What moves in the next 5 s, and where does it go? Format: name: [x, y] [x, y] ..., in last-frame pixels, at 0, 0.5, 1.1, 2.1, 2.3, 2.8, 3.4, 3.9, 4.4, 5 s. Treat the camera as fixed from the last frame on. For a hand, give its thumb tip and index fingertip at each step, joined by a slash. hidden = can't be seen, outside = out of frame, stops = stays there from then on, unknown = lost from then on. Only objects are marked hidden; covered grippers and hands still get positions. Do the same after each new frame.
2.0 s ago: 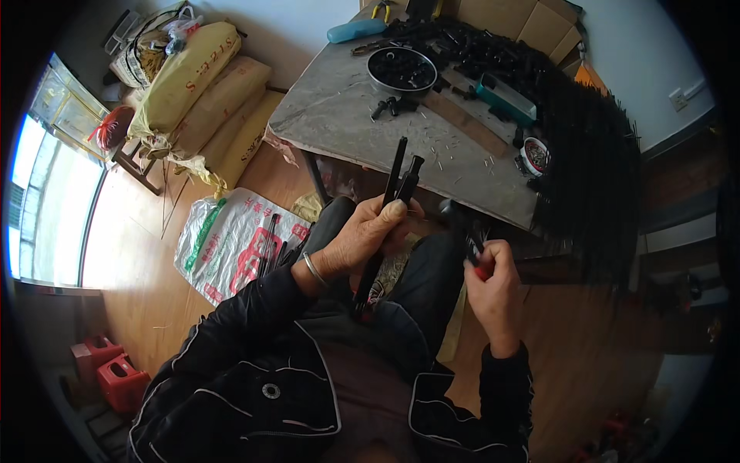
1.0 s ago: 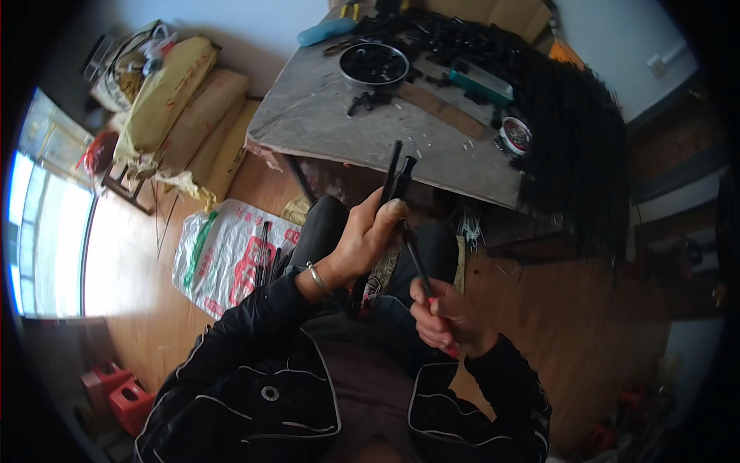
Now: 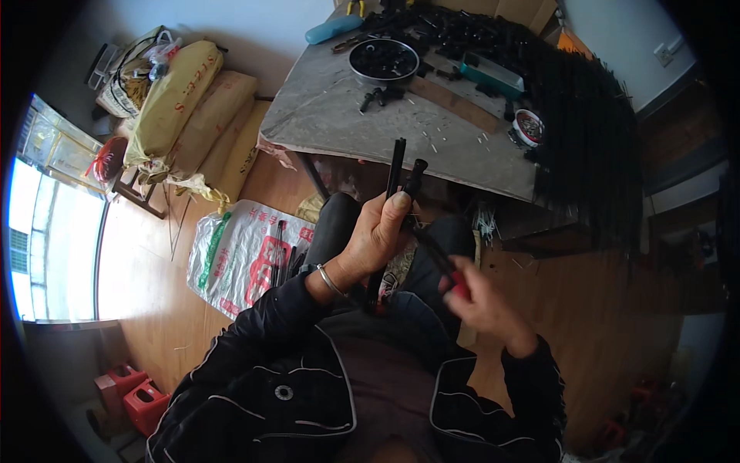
black umbrella rib frame: [388, 227] [393, 231] [404, 231] [396, 223] [396, 224] [401, 226] [399, 228] [402, 231] stops
red-handled end-cutting pliers: [451, 273] [453, 285] [469, 280] [469, 261] [462, 263] [457, 272] [451, 288] [451, 295] stops
left hand: [406, 194]/[417, 217] [403, 197]/[422, 228] [418, 196]/[430, 228] [433, 204]/[426, 211] [431, 205]/[424, 212] [423, 197]/[425, 210] [405, 200]/[421, 222] [402, 196]/[424, 221] [407, 200]/[427, 224] [416, 192]/[434, 229]
right hand: [442, 302]/[438, 283] [450, 299]/[435, 302] [457, 298]/[460, 301] [480, 274]/[488, 262] [462, 274]/[474, 262] [449, 301]/[445, 287] [458, 302]/[450, 288] [473, 306]/[450, 318] [457, 313]/[446, 314] [452, 312]/[430, 322]

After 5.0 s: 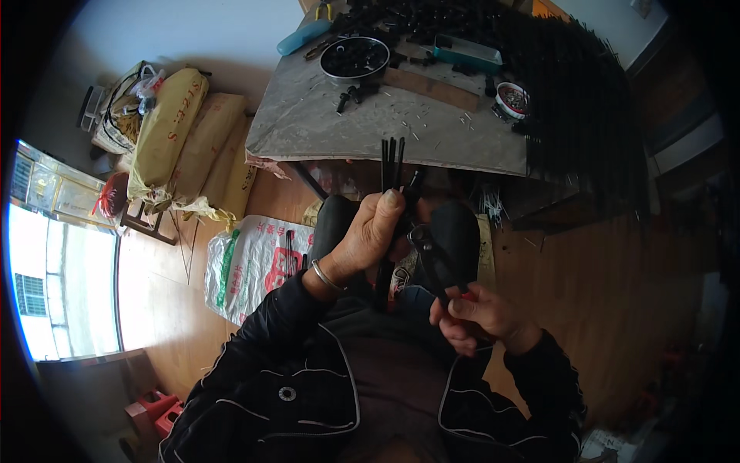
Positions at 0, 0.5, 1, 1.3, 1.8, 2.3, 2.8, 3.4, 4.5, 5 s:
black umbrella rib frame: [392, 228] [391, 217] [383, 207] [385, 202] [384, 194] [378, 199] [390, 208] [398, 220] [392, 219] [385, 223]
red-handled end-cutting pliers: [445, 284] [446, 271] [432, 260] [528, 126] [519, 99] [528, 77] [460, 163] [469, 168] [454, 192] [441, 207]
left hand: [393, 185]/[423, 219] [395, 165]/[428, 211] [385, 149]/[419, 189] [384, 143]/[412, 175] [384, 142]/[409, 177] [383, 138]/[406, 180] [391, 149]/[433, 177] [406, 165]/[437, 194] [400, 167]/[414, 179] [388, 160]/[425, 179]
right hand: [450, 302]/[431, 314] [437, 283]/[426, 289] [424, 266]/[420, 277] [520, 132]/[523, 134] [519, 99]/[527, 100] [522, 83]/[529, 83] [426, 168]/[424, 161] [443, 166]/[442, 169] [427, 180]/[420, 184] [411, 186]/[422, 185]

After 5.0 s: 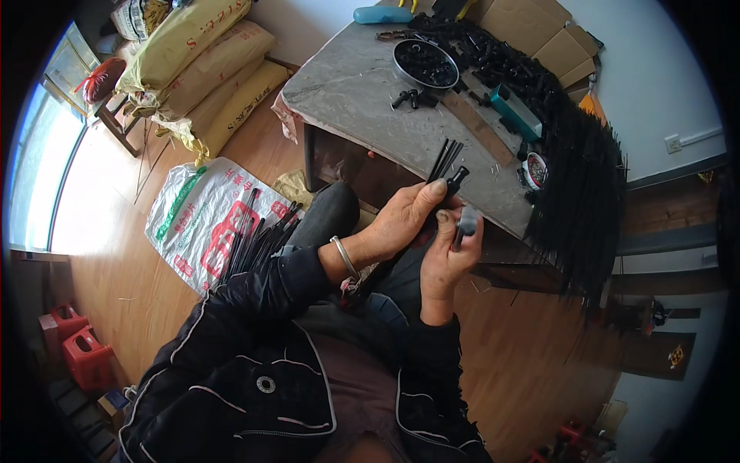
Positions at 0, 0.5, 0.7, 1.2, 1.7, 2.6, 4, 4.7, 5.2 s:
black umbrella rib frame: [407, 235] [399, 226] [406, 231] [413, 235] [412, 236] [415, 234] [392, 128] [476, 286] [396, 249]
red-handled end-cutting pliers: [459, 241] [453, 268] [444, 286] [450, 291] [457, 294] [453, 290] [470, 163] stops
left hand: [442, 181]/[456, 210] [427, 165]/[439, 210] [439, 176]/[443, 222] [445, 183]/[447, 229] [444, 189]/[447, 236] [444, 184]/[443, 225] [430, 65]/[410, 91] [462, 295]/[464, 267] [431, 221]/[437, 210]
right hand: [443, 211]/[448, 213] [442, 275]/[435, 266] [429, 293]/[421, 286] [438, 291]/[427, 281] [444, 297]/[436, 291] [440, 288]/[428, 291] [453, 166]/[475, 161] [461, 265]/[454, 265] [397, 234]/[404, 224]

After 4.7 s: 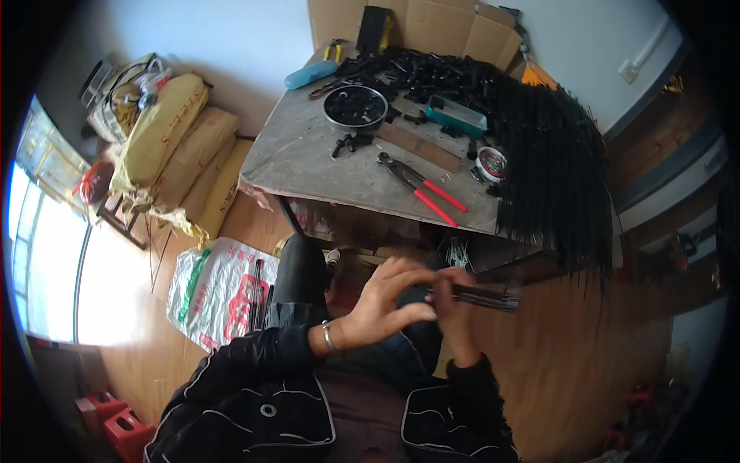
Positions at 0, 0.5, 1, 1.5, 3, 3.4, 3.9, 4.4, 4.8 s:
black umbrella rib frame: [453, 294] [366, 281] [367, 288] [371, 282] [373, 260] [368, 269] [372, 271] [377, 273] [378, 274]
left hand: [432, 306]/[431, 280] [379, 247]/[386, 236] [384, 247]/[384, 260] [391, 223]/[393, 240] [379, 203]/[393, 210] [376, 205]/[390, 213] [385, 206]/[392, 212] [388, 208]/[399, 214] [380, 210]/[397, 212]
right hand: [438, 279]/[433, 281] [369, 268]/[374, 258] [385, 270]/[385, 266] [385, 253]/[388, 257] [376, 242]/[376, 243] [372, 250]/[372, 250] [376, 252]/[375, 252] stops

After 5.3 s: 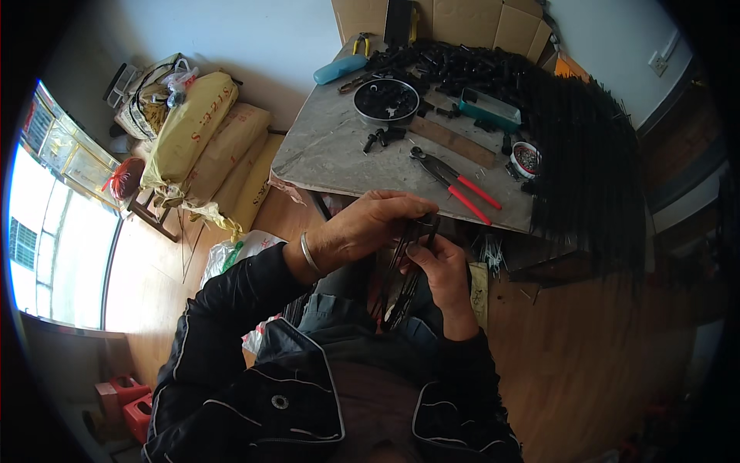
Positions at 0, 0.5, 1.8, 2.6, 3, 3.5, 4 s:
black umbrella rib frame: [406, 271] [407, 268] [405, 265] [394, 271] [395, 274] [394, 276] [388, 275]
left hand: [417, 207]/[433, 213] [427, 226]/[436, 210] [423, 230]/[421, 208] [410, 243]/[421, 224] [410, 244]/[423, 225] [417, 260]/[421, 239] [414, 248]/[415, 243]
right hand: [409, 247]/[407, 247] [421, 239]/[415, 240] [402, 238]/[407, 246] [409, 254]/[406, 261] [411, 256]/[407, 260] [406, 263]/[404, 266] [407, 260]/[409, 256]

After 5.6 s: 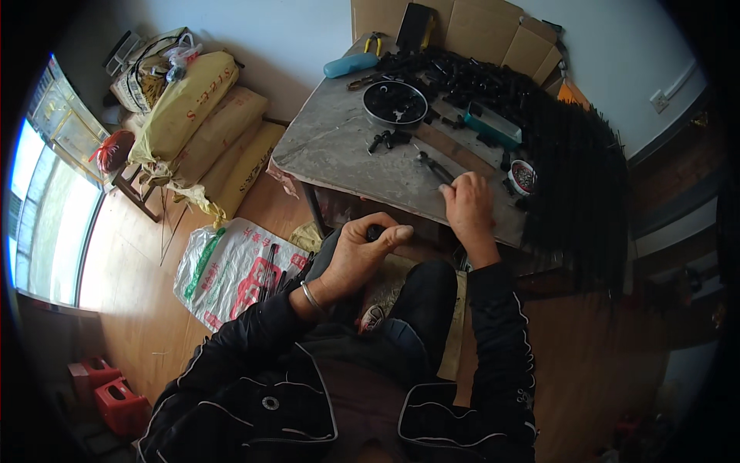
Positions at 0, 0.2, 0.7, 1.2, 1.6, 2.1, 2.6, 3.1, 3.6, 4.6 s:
black umbrella rib frame: [365, 257] [363, 253] [373, 259] [373, 259] [374, 258] [373, 257] [374, 259] [373, 260] [374, 259] [374, 272]
red-handled end-cutting pliers: [451, 183] [466, 210] [461, 245] [459, 239] [462, 238] [451, 251] [447, 271] [446, 266] [446, 264] [417, 306]
left hand: [409, 233]/[404, 240] [370, 202]/[403, 230] [388, 199]/[407, 235] [389, 200]/[402, 229] [394, 201]/[413, 228] [388, 197]/[410, 227] [394, 201]/[407, 235] [395, 201]/[408, 232] [397, 201]/[408, 232] [387, 214]/[402, 249]
right hand: [442, 191]/[455, 190] [452, 216]/[462, 218] [463, 249]/[479, 239] [464, 236]/[478, 225] [468, 236]/[479, 226] [453, 264]/[463, 255] [450, 281]/[459, 266] [453, 277]/[457, 259] [452, 278]/[456, 256] [422, 333]/[415, 322]

